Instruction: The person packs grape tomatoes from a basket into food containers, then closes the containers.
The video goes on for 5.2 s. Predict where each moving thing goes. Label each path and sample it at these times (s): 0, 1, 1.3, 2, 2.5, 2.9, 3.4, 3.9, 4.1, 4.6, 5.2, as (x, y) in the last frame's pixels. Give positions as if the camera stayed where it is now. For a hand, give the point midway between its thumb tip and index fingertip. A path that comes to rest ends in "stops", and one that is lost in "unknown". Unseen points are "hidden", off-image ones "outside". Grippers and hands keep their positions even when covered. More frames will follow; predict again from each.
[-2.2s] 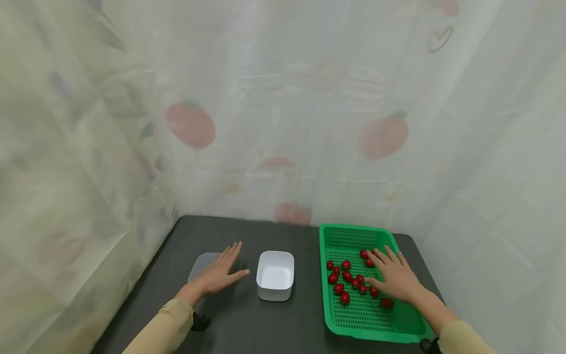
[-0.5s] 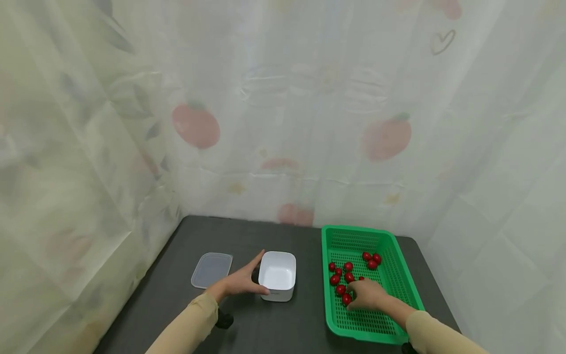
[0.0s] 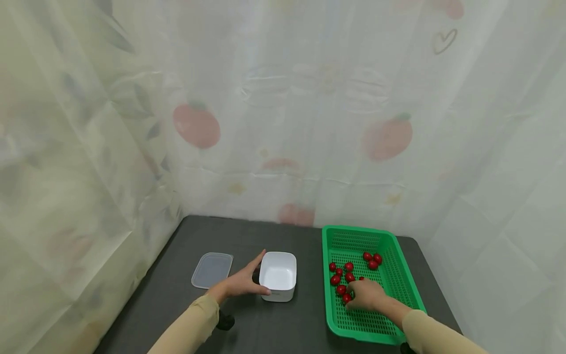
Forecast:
red grape tomato: (347, 300) (347, 301) (347, 301) (349, 272) (330, 252) (310, 251) (289, 256) (276, 263) (274, 267) (272, 274) (271, 281)
right hand: (341, 305) (340, 307) (340, 306) (342, 274) (322, 255) (302, 253) (282, 257) (269, 266) (267, 269) (266, 277) (265, 284)

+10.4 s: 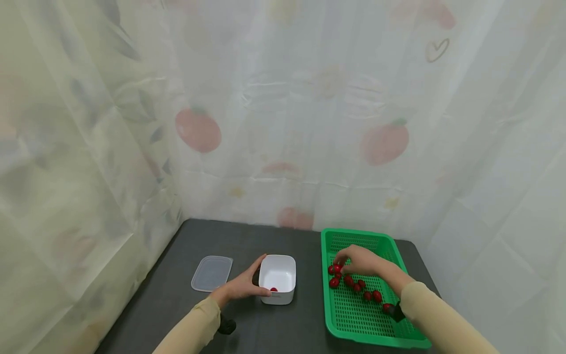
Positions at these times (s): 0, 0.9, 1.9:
red grape tomato: (338, 268) (309, 258) (280, 263)
right hand: (332, 270) (303, 259) (274, 265)

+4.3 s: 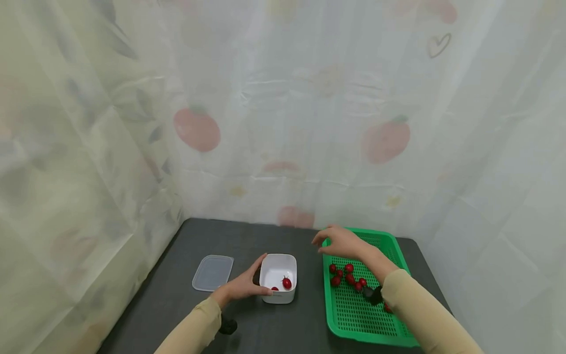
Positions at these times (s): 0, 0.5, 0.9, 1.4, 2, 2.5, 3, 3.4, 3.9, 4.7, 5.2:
red grape tomato: (350, 279) (350, 279) (350, 279) (350, 279) (349, 280) (349, 282) (347, 283) (349, 279) (344, 261) (307, 254) (289, 261)
right hand: (309, 250) (333, 255) (344, 264) (347, 274) (344, 280) (344, 281) (342, 283) (344, 279) (338, 264) (299, 256) (282, 264)

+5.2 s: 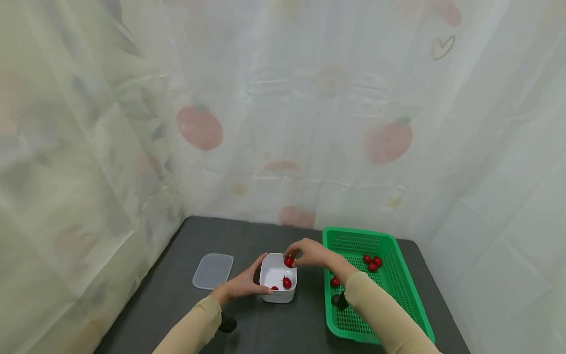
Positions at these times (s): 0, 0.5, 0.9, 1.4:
red grape tomato: (289, 261) (282, 267) (281, 270) (269, 276)
right hand: (282, 263) (275, 270) stops

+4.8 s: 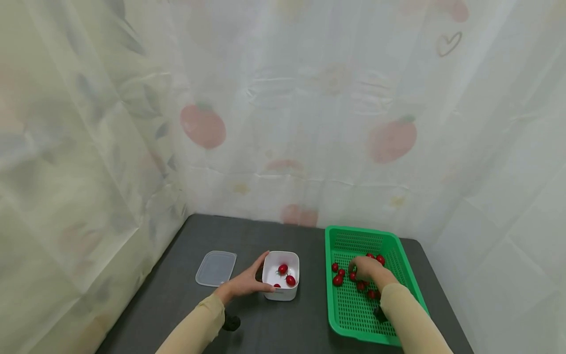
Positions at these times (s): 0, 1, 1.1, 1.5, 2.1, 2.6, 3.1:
red grape tomato: (353, 276) (348, 256) (344, 253) (323, 245) (294, 252) (281, 258) (277, 267)
right hand: (348, 277) (341, 257) (338, 254) (316, 247) (287, 254) (275, 261) (271, 270)

